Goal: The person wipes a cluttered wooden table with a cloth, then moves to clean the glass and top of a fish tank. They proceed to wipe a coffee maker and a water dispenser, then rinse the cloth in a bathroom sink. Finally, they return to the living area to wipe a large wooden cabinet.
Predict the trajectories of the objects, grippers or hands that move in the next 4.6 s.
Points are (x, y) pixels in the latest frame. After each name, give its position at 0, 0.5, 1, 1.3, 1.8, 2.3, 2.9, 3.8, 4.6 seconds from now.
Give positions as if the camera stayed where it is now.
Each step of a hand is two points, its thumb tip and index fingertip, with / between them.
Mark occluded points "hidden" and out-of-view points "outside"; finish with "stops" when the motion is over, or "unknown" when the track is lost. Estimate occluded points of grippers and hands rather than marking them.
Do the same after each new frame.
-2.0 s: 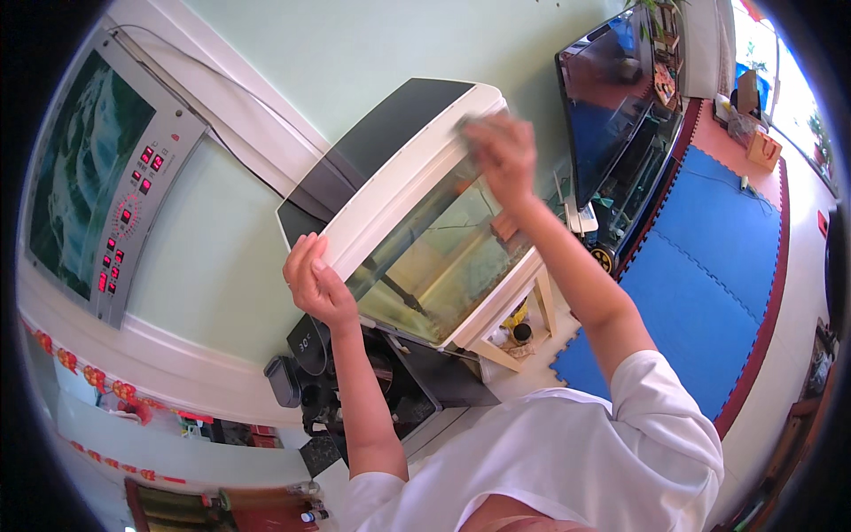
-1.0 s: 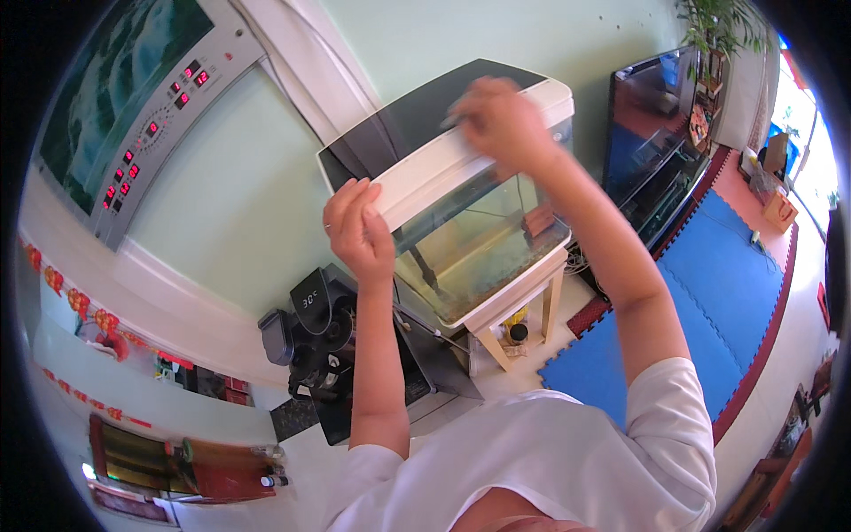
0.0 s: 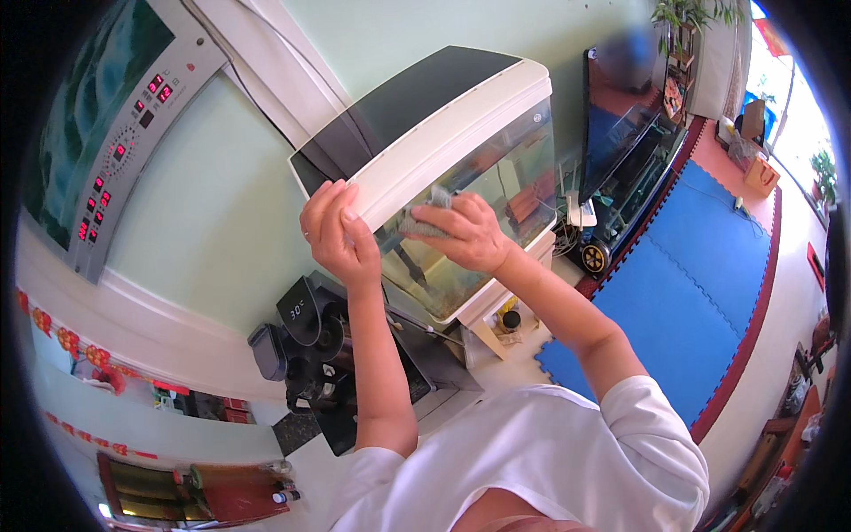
grey-green cloth: (428, 213) (451, 201) (459, 195) (560, 138) (506, 209) (481, 257) (517, 240) (406, 269) (366, 279)
left hand: (343, 209)/(350, 189) (341, 212)/(347, 191) (340, 212)/(346, 190) (340, 211)/(347, 189) (336, 213)/(344, 191) (338, 212)/(345, 191) (338, 212)/(347, 190) (346, 208)/(353, 191) (377, 291)/(342, 280)
right hand: (452, 213)/(424, 209) (472, 204)/(452, 197) (470, 204)/(452, 197) (544, 149)/(548, 134) (498, 227)/(491, 215) (486, 265)/(480, 251) (509, 246)/(513, 234) (415, 271)/(395, 275) (380, 280)/(356, 250)

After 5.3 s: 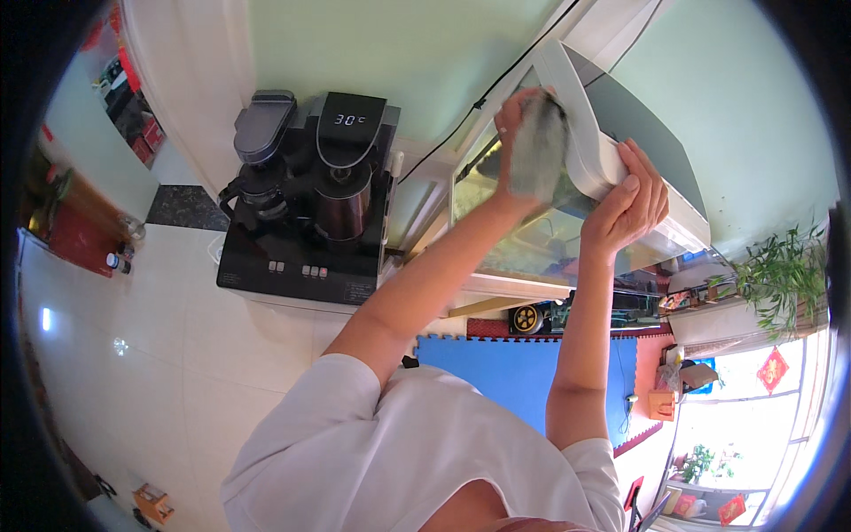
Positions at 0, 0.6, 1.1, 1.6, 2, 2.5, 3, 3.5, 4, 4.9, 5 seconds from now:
grey-green cloth: (539, 144) (521, 110) (549, 73) (484, 186) (461, 171) (522, 190) (528, 215) (441, 179) (336, 127) (354, 130) (357, 136)
left hand: (552, 118)/(542, 99) (498, 117)/(520, 86) (553, 89)/(551, 56) (485, 199)/(485, 171) (463, 183)/(460, 163) (515, 218)/(515, 180) (546, 241)/(559, 220) (428, 194)/(431, 167) (370, 119)/(380, 105) (349, 148)/(362, 128) (350, 148)/(362, 129)
right hand: (633, 174)/(621, 146) (634, 180)/(622, 150) (634, 179)/(623, 149) (636, 180)/(624, 150) (633, 176)/(621, 147) (631, 182)/(625, 149) (618, 191)/(623, 160) (616, 195)/(628, 162) (616, 193)/(626, 160) (588, 219)/(602, 199) (478, 257)/(470, 242)

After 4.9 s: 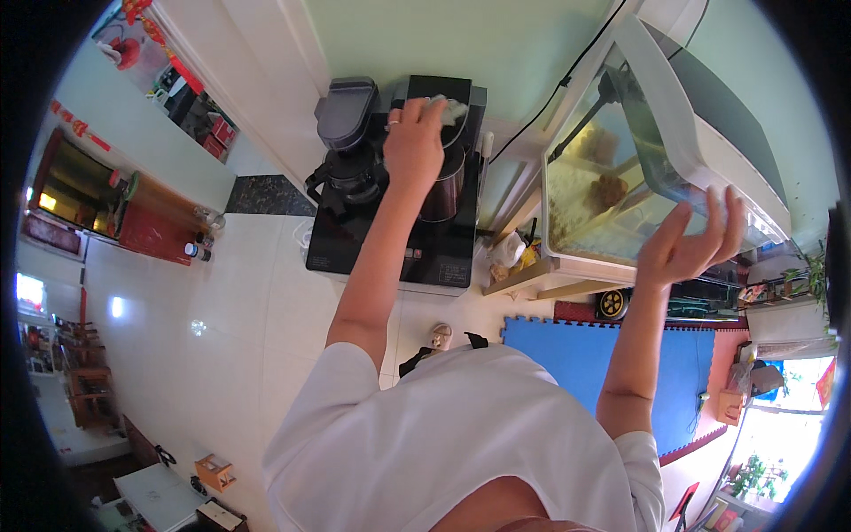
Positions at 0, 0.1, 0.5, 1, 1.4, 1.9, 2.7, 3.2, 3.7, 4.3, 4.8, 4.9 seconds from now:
grey-green cloth: (443, 112) (446, 117) (458, 123) (441, 247) (360, 222) (314, 224) (348, 258) (382, 251) (409, 259) (313, 269) (350, 223) (369, 224)
left hand: (439, 130)/(450, 109) (440, 130)/(450, 110) (451, 136)/(467, 123) (435, 254)/(448, 243) (365, 235)/(370, 218) (321, 242)/(322, 222) (351, 273)/(356, 254) (381, 262)/(393, 250) (430, 263)/(434, 257) (308, 282)/(314, 266) (353, 240)/(362, 223) (361, 240)/(373, 224)
right hand: (686, 205)/(698, 184) (579, 240)/(573, 224) (467, 292)/(456, 274) (478, 313)/(468, 288) (473, 306)/(464, 282) (469, 293)/(457, 277) (462, 289)/(451, 273) (463, 294)/(455, 274) (460, 291)/(457, 273) (383, 277)/(376, 258) (408, 287)/(398, 269) (416, 285)/(406, 264)

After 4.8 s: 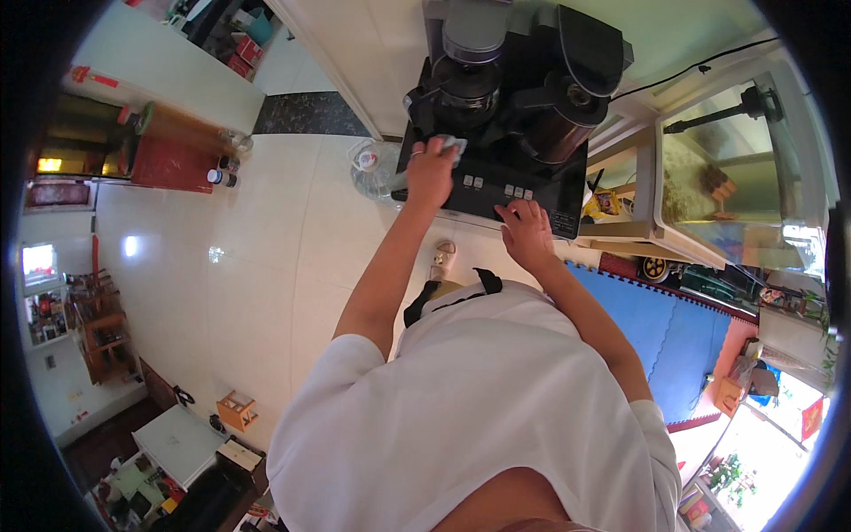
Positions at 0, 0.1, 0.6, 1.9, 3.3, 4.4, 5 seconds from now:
grey-green cloth: (441, 149) (464, 153) (443, 20) (432, 75) (435, 66) (425, 192) (553, 225)
left hand: (443, 169)/(457, 151) (453, 169)/(470, 154) (446, 51)/(454, 29) (429, 82)/(429, 72) (429, 81)/(440, 63) (430, 219)/(436, 202) (555, 219)/(557, 201)
right hand: (507, 229)/(499, 208) (516, 228)/(509, 205) (533, 224)/(529, 203) (465, 167)/(459, 136) (440, 210)/(437, 180) (509, 243)/(502, 228) (541, 248)/(564, 211)

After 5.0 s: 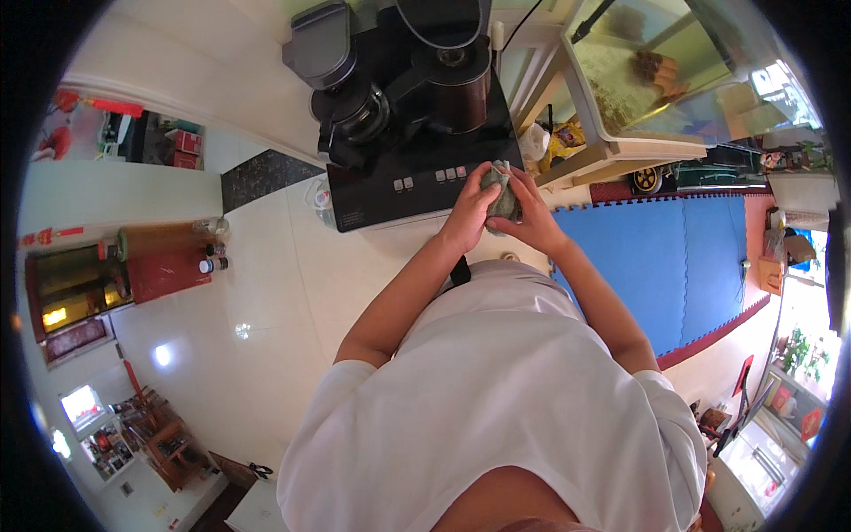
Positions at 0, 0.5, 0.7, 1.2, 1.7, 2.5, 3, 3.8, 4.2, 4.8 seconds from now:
grey-green cloth: (499, 190) (510, 139) (496, 118) (495, 79) (507, 145) (493, 54) (479, 61) (471, 106) (482, 102) (483, 98)
left hand: (496, 184)/(494, 164) (368, 194)/(341, 177) (367, 202)/(339, 188) (372, 202)/(343, 187) (429, 159)/(413, 123) (456, 108)/(411, 59) (459, 108)/(414, 59) (451, 103)/(414, 57) (458, 108)/(415, 58) (453, 106)/(419, 66)
right hand: (496, 217)/(502, 171) (509, 158)/(517, 133) (500, 132)/(504, 108) (497, 101)/(493, 74) (515, 154)/(519, 138) (493, 62)/(490, 46) (480, 76)/(479, 65) (459, 82)/(452, 73) (475, 87)/(468, 70) (467, 77)/(474, 60)

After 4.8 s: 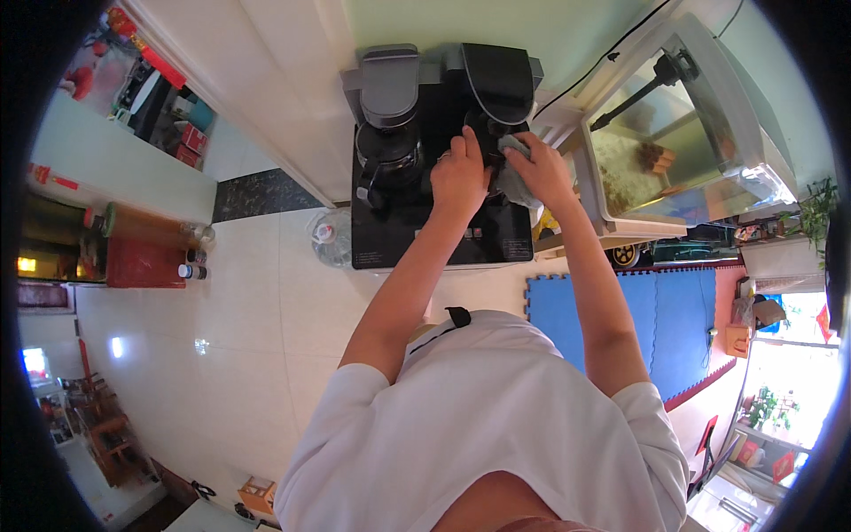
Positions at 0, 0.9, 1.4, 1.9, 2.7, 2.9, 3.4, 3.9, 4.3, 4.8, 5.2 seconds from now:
grey-green cloth: (516, 170) (508, 180) (511, 180) (537, 170) (635, 185) (660, 186) (742, 70) (677, 10) (675, 35) (666, 17) (673, 9)
left hand: (485, 171)/(466, 129) (475, 170)/(465, 130) (468, 167)/(466, 131) (477, 169)/(467, 133) (625, 217)/(623, 138) (665, 215)/(645, 115) (748, 73)/(750, 61) (683, 9)/outside (676, 40)/(660, 27) (676, 26)/(640, 8) (680, 9)/outside
right hand: (508, 150)/(513, 134) (494, 159)/(493, 137) (492, 168)/(491, 135) (530, 156)/(535, 139) (644, 209)/(642, 174) (668, 210)/(666, 187) (801, 188)/(801, 172) (776, 163)/(774, 145) stops

